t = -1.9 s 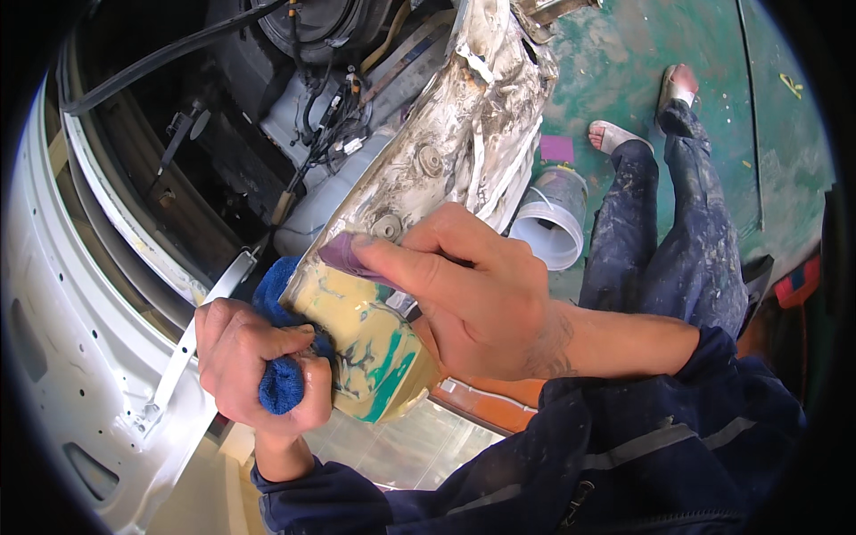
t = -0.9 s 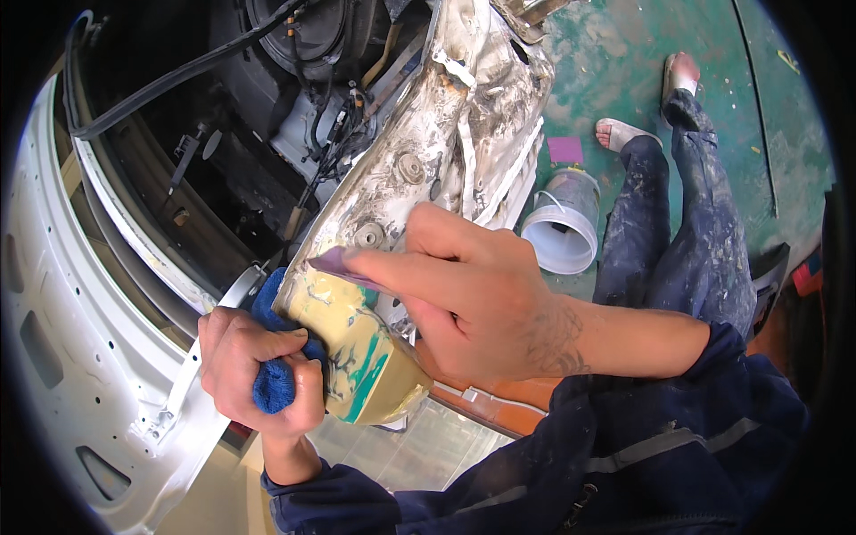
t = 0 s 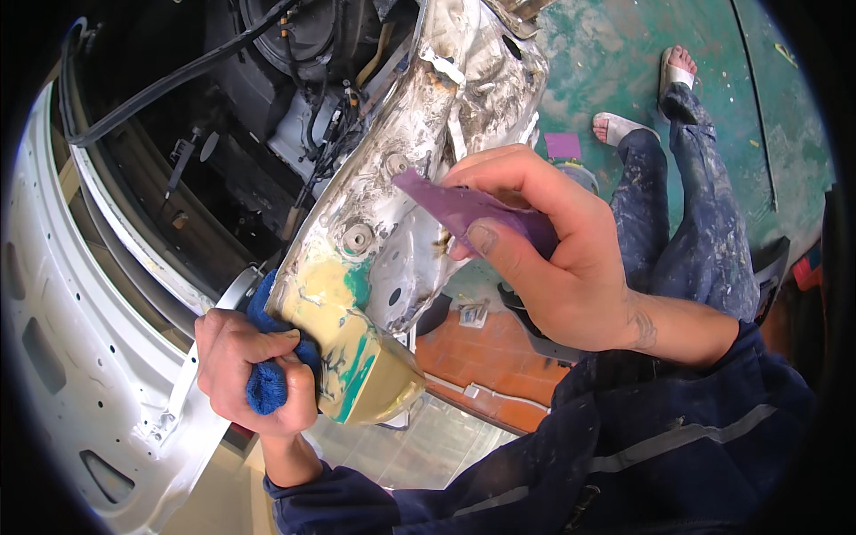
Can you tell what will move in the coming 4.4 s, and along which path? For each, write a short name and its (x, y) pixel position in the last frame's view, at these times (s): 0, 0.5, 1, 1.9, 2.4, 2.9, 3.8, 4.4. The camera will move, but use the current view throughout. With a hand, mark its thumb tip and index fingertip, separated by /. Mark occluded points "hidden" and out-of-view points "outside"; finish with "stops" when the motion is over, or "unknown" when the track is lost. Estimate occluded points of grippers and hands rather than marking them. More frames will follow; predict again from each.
folded purple sandpaper: (471, 214) (405, 223) (394, 276) (362, 234) (327, 293) (332, 295) (341, 297) hidden
blue microfiber cloth: (273, 348) (272, 348) (278, 346) (281, 349) (288, 345) (292, 350) (297, 350) (292, 357)
right hand: (476, 237)/(446, 193) (400, 243)/(389, 213) (382, 307)/(363, 280) (361, 261)/(375, 235) (362, 281)/(344, 273) (389, 301)/(365, 285) (368, 290)/(338, 286) (372, 308)/(347, 303)

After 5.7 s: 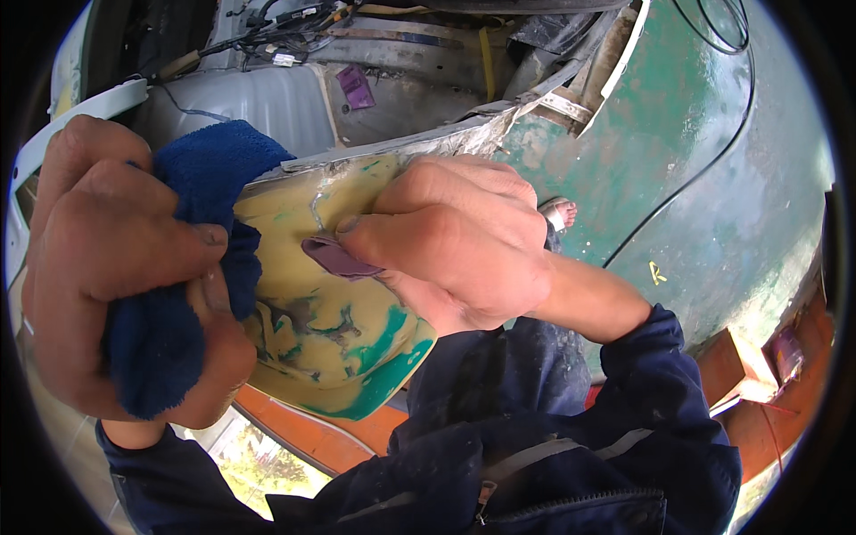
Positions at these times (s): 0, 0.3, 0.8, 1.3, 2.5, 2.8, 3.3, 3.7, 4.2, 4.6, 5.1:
folded purple sandpaper: (340, 258) (363, 269) (491, 256) (445, 354) (378, 315) (415, 324) (493, 300) (422, 280) (416, 302) (366, 270) (364, 287)
blue microfiber cloth: (194, 261) (187, 258) (197, 256) (215, 241) (230, 257) (222, 260) (209, 230) (191, 240) (198, 249) (194, 238) (188, 240)
left hand: (178, 296)/(186, 250) (177, 308)/(175, 263) (197, 301)/(180, 270) (201, 301)/(191, 271) (232, 291)/(211, 260) (213, 287)/(202, 253) (210, 319)/(188, 278) (169, 341)/(168, 307) (179, 329)/(165, 297) (181, 321)/(168, 285) (169, 312)/(160, 273)
right hand: (381, 252)/(378, 237) (384, 272)/(385, 248) (476, 267)/(454, 245) (472, 386)/(422, 342) (425, 343)/(397, 283) (450, 340)/(420, 285) (466, 328)/(449, 284) (382, 297)/(370, 308) (398, 297)/(395, 349) (344, 279)/(333, 312) (355, 300)/(350, 308)

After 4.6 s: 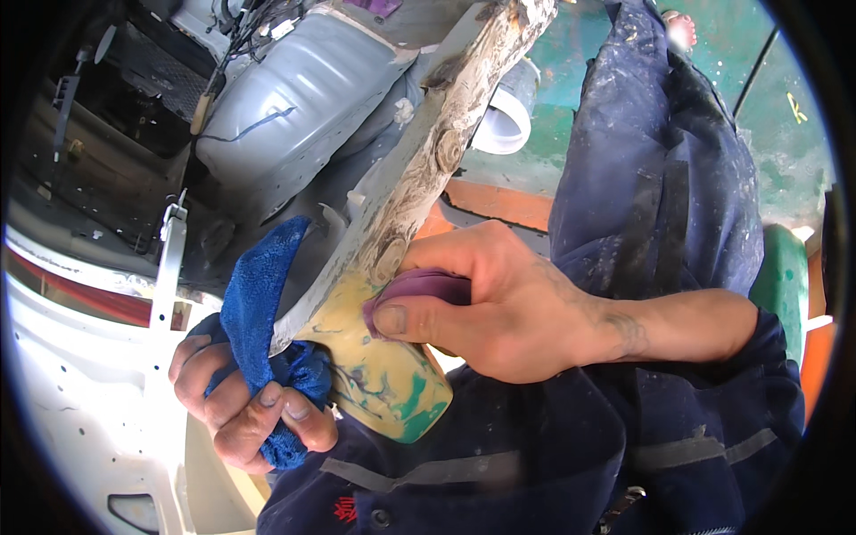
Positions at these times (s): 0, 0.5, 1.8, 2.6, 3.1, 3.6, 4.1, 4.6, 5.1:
folded purple sandpaper: (417, 292) (415, 318) (417, 329) (448, 359) (433, 345) (436, 311) (461, 353) (448, 353) (433, 401)
blue microfiber cloth: (274, 350) (272, 350) (281, 389) (284, 414) (290, 408) (282, 404) (284, 410) (276, 396) (261, 389)
left hand: (295, 400)/(274, 402) (288, 395)/(267, 393) (282, 412)/(251, 412) (283, 424)/(252, 423) (280, 425)/(249, 422) (280, 417)/(248, 419) (279, 426)/(242, 423) (264, 414)/(235, 411) (253, 400)/(227, 401)
right hand: (385, 335)/(401, 337) (397, 353)/(410, 336) (440, 330)/(413, 305) (457, 340)/(438, 316) (456, 341)/(439, 308) (450, 344)/(435, 316) (465, 343)/(455, 324) (455, 348)/(446, 326) (446, 385)/(456, 378)

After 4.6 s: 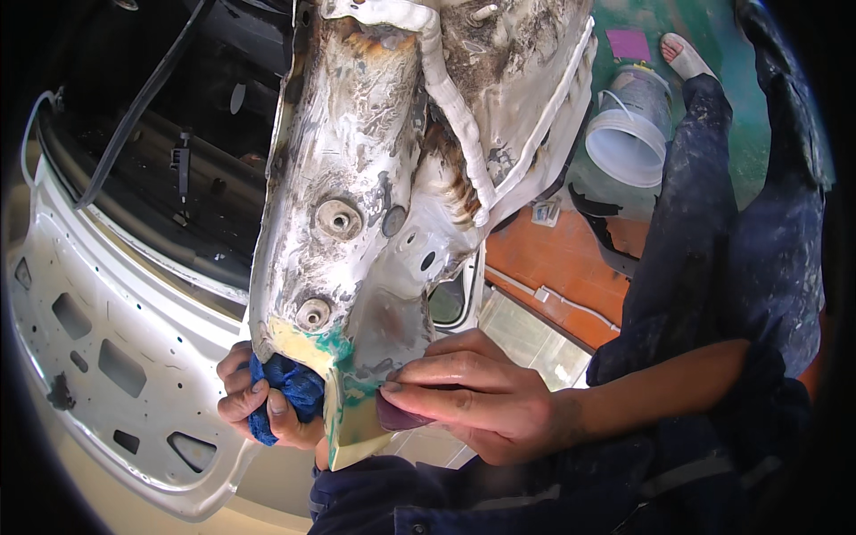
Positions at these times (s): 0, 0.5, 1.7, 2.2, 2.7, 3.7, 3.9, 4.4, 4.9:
folded purple sandpaper: (401, 412) (347, 436) (356, 457) (358, 470) (470, 404) (256, 404) (266, 396) (377, 440) (351, 421)
blue microfiber cloth: (288, 391) (279, 382) (293, 369) (294, 368) (295, 355) (273, 427) (284, 413) (314, 332) (314, 336)
left hand: (272, 396)/(258, 388) (267, 385)/(255, 380) (287, 386)/(277, 377) (298, 389)/(281, 380) (303, 373)/(282, 362) (244, 408)/(265, 382) (275, 432)/(290, 396) (338, 353)/(312, 355) (320, 358)/(318, 365)
right hand: (428, 411)/(394, 389) (392, 436)/(352, 427) (393, 441)/(341, 433) (404, 448)/(338, 436) (437, 357)/(388, 268) (281, 410)/(235, 399) (291, 413)/(236, 388) (406, 469)/(348, 424) (369, 433)/(329, 393)

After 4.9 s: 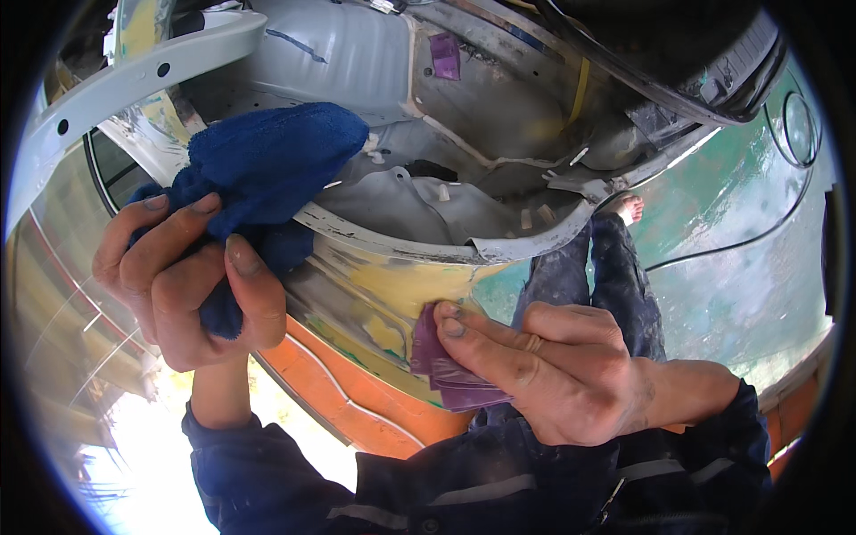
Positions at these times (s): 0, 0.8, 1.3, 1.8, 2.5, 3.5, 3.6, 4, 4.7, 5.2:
folded purple sandpaper: (452, 361) (393, 345) (416, 328) (386, 277) (403, 289) (432, 318) (389, 292) (462, 337) (394, 307) (430, 339)
blue microfiber cloth: (254, 194) (276, 200) (150, 237) (179, 252) (158, 245) (157, 226) (156, 232) (173, 240) (197, 253) (205, 257)
left hand: (234, 241)/(221, 254) (259, 204)/(265, 162) (255, 241)/(233, 244) (305, 237)/(287, 236) (310, 278)/(297, 273) (234, 222)/(219, 210) (238, 222)/(220, 215) (228, 226)/(208, 218) (218, 237)/(205, 214) (225, 247)/(209, 218)
right hand: (478, 368)/(453, 323) (465, 343)/(396, 295) (457, 329)/(399, 301) (439, 291)/(379, 263) (434, 292)/(385, 261) (442, 315)/(389, 278) (426, 306)/(382, 269) (514, 347)/(455, 305) (484, 333)/(408, 296) (454, 353)/(410, 307)

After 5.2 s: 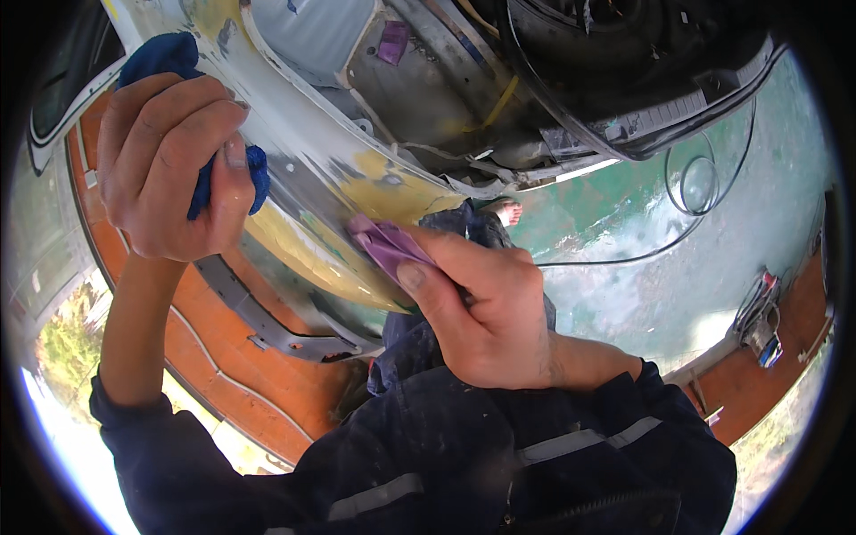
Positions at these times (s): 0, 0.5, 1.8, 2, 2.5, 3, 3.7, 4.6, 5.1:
folded purple sandpaper: (391, 247) (440, 238) (411, 231) (413, 232) (377, 215) (346, 180) (455, 272) (387, 298) (380, 311)
blue microfiber cloth: (201, 140) (210, 150) (222, 176) (226, 175) (222, 176) (223, 174) (218, 159) (191, 149) (192, 150)
left hand: (219, 137)/(229, 100) (210, 139)/(220, 99) (208, 139)/(219, 101) (209, 141)/(220, 102) (208, 138)/(222, 101) (211, 136)/(229, 96) (207, 131)/(221, 95) (179, 158)/(193, 102) (167, 155)/(187, 103)
right hand: (408, 261)/(379, 219) (423, 257)/(428, 221) (410, 232)/(404, 212) (412, 230)/(402, 213) (395, 214)/(376, 205) (383, 198)/(366, 185) (414, 299)/(451, 221) (405, 271)/(387, 262) (404, 311)/(387, 279)

